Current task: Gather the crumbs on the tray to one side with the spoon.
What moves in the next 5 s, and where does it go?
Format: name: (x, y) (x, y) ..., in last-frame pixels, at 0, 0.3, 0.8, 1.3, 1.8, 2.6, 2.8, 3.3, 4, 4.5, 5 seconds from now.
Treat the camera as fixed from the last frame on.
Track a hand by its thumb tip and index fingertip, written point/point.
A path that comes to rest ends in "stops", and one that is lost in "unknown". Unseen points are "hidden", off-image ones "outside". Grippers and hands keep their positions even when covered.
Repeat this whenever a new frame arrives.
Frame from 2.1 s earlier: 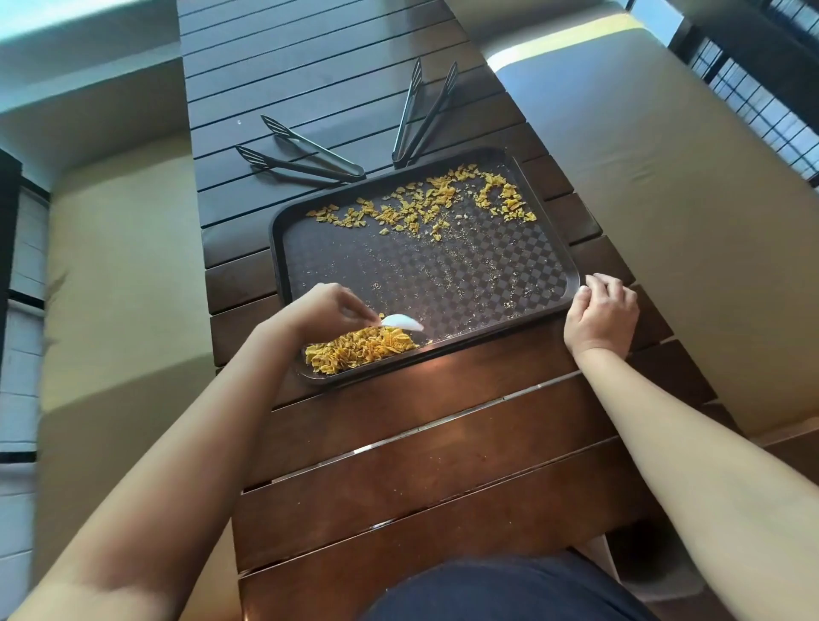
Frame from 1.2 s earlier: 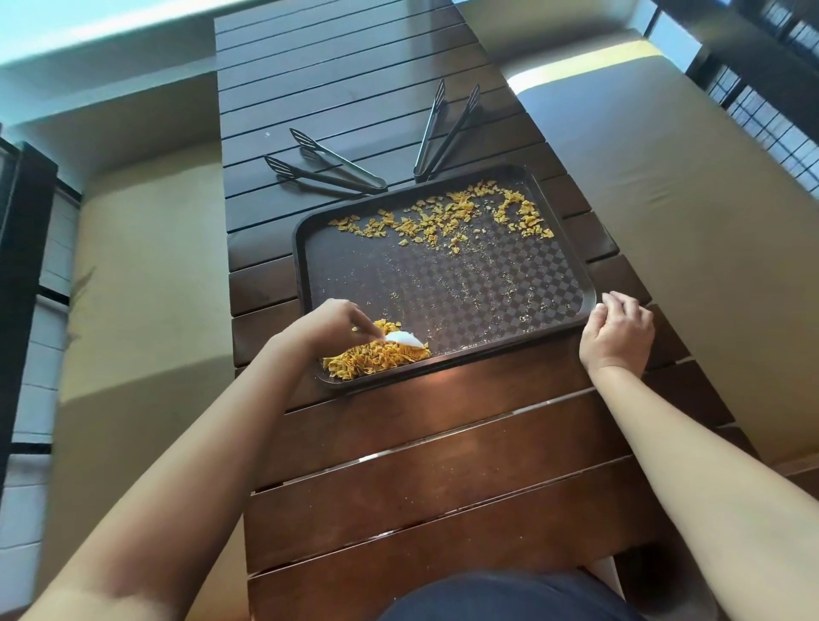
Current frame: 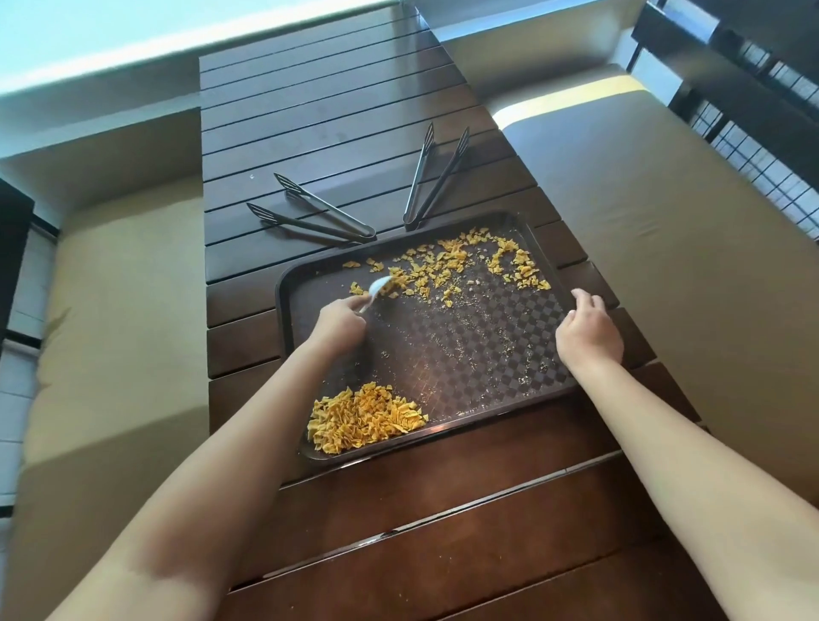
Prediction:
white plastic spoon: (376, 288) (322, 285) (389, 276) (311, 286) (358, 277) (339, 303) (348, 327) (331, 351) (352, 367) (374, 353) (428, 358)
dark brown plastic tray: (427, 333) (427, 333) (427, 333) (427, 333) (427, 333) (424, 351) (430, 365) (442, 374) (449, 377) (455, 386) (456, 402)
yellow crumbs: (362, 417) (362, 417) (362, 417) (362, 417) (362, 417) (362, 417) (362, 417) (362, 417) (362, 417) (362, 417) (505, 539)
left hand: (351, 317)/(367, 292) (314, 319)/(312, 290) (360, 312)/(374, 286) (314, 320)/(305, 299) (341, 312)/(345, 286) (325, 334)/(330, 311) (332, 361)/(338, 338) (321, 388)/(322, 359) (348, 408)/(348, 376) (362, 391)/(363, 361) (410, 381)/(417, 371)
right hand: (578, 312)/(577, 291) (576, 310)/(575, 286) (577, 310)/(572, 287) (576, 310)/(573, 287) (576, 310)/(574, 287) (570, 309)/(565, 283) (574, 308)/(567, 282) (594, 369)/(639, 353) (579, 369)/(628, 342) (560, 403)/(609, 374) (569, 406)/(606, 370)

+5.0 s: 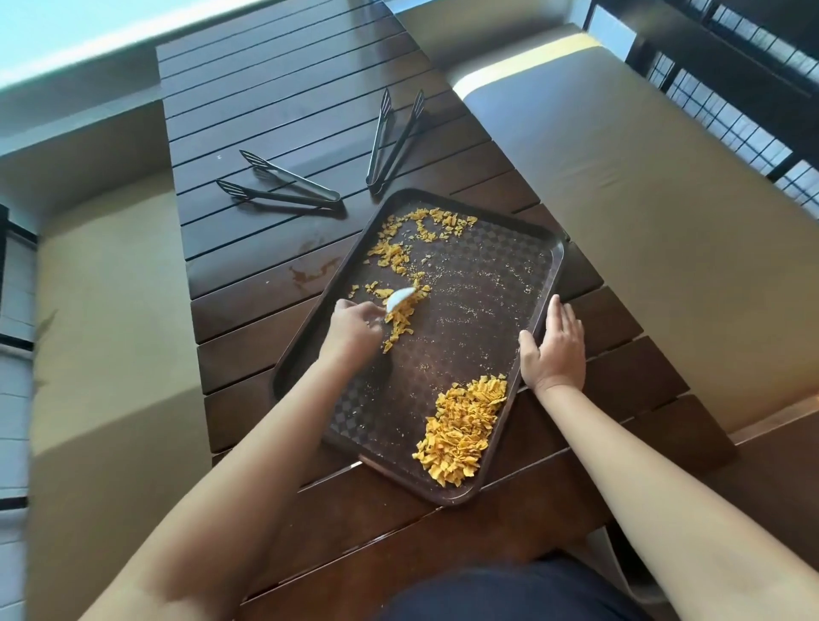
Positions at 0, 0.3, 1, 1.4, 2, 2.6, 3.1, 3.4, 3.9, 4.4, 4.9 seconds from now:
white plastic spoon: (395, 301) (356, 294) (354, 299) (426, 350) (348, 309) (394, 345) (419, 331) (399, 296) (408, 288) (454, 316) (455, 339)
yellow crumbs: (461, 428) (457, 430) (444, 442) (439, 443) (443, 440) (442, 441) (440, 443) (444, 437) (448, 428) (451, 424) (454, 424)
left hand: (380, 322)/(387, 314) (342, 325)/(350, 308) (344, 331)/(352, 311) (387, 365)/(406, 347) (336, 341)/(345, 318) (371, 373)/(386, 352) (396, 357)/(411, 336) (387, 330)/(393, 304) (391, 316)/(401, 294) (416, 332)/(436, 319) (422, 356)/(441, 347)

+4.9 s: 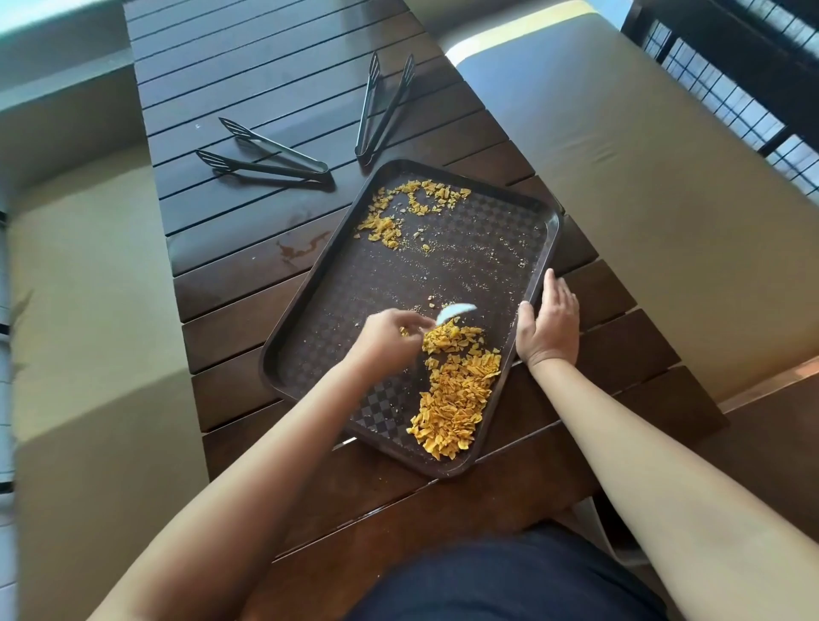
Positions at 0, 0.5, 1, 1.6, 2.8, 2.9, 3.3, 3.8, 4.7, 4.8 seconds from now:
white plastic spoon: (449, 314) (444, 325) (435, 321) (406, 338) (420, 342) (390, 332) (431, 352) (423, 338) (390, 338) (367, 343)
left hand: (416, 331)/(435, 322) (408, 333)/(424, 318) (409, 343)/(421, 328) (382, 362)/(391, 346) (392, 364)/(406, 352) (369, 359)/(379, 344) (409, 374)/(420, 360) (404, 364)/(414, 350) (371, 372)/(378, 352) (354, 375)/(359, 356)

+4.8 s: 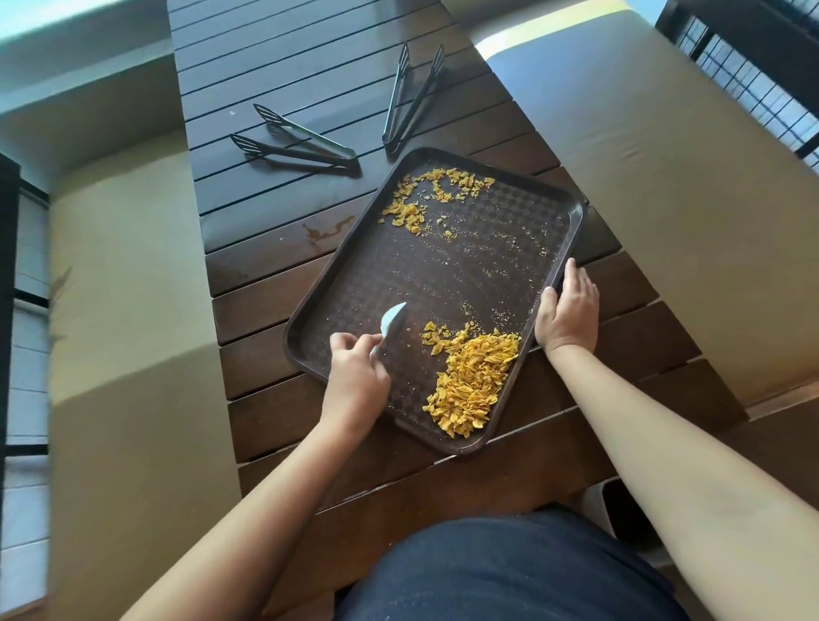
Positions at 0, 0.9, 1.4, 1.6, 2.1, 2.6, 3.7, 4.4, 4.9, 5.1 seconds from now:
white plastic spoon: (388, 321) (488, 343) (478, 348) (436, 284) (371, 226) (450, 247) (416, 231) (431, 213) (423, 209) (447, 222)
left hand: (375, 351)/(380, 334) (455, 369)/(473, 358) (448, 368)/(466, 358) (414, 311)/(424, 298) (368, 253)/(365, 238) (429, 259)/(432, 258) (405, 262)/(411, 249) (413, 236)/(421, 223) (412, 235)/(417, 221) (430, 242)/(440, 230)

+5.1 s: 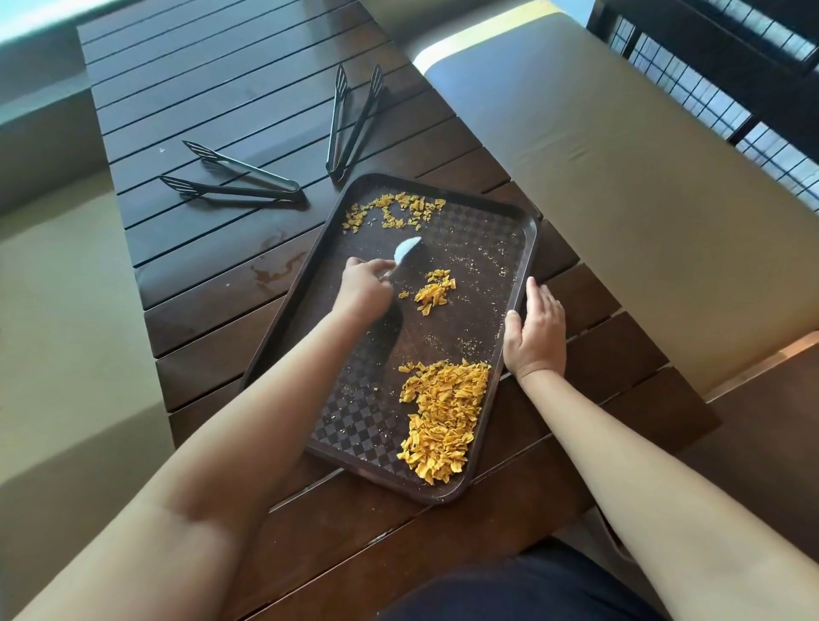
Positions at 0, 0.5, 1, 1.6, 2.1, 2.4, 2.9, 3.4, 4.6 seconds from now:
white plastic spoon: (402, 252) (350, 284) (394, 277) (426, 270) (415, 292) (426, 313) (460, 310) (437, 317) (435, 350)
left hand: (386, 276)/(396, 261) (342, 310)/(342, 295) (382, 306)/(387, 290) (409, 294)/(416, 280) (400, 317)/(405, 302) (409, 335)/(417, 324) (434, 324)/(450, 315) (419, 336)/(430, 324) (402, 361)/(416, 347)

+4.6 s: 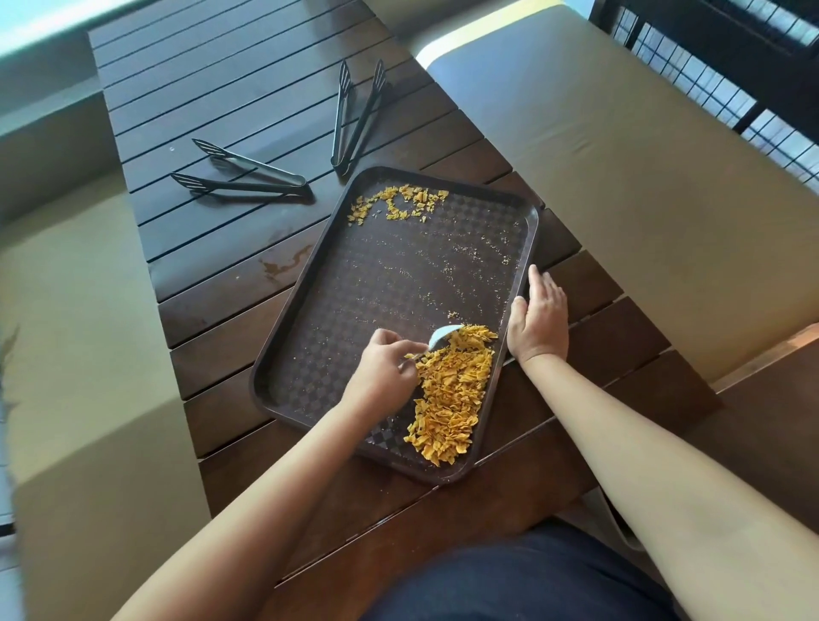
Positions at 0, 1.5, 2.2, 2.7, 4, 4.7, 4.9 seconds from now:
white plastic spoon: (439, 337) (452, 320) (461, 329) (383, 272) (365, 218) (351, 227) (369, 231)
left hand: (407, 347)/(421, 334) (432, 330)/(439, 323) (436, 342)/(448, 333) (368, 304)/(376, 284) (356, 252)/(356, 228) (348, 262)/(343, 236) (363, 267)/(362, 242)
right hand: (522, 295)/(535, 266) (522, 296)/(535, 265) (522, 296)/(535, 266) (520, 285)/(538, 257) (531, 245)/(545, 221) stops

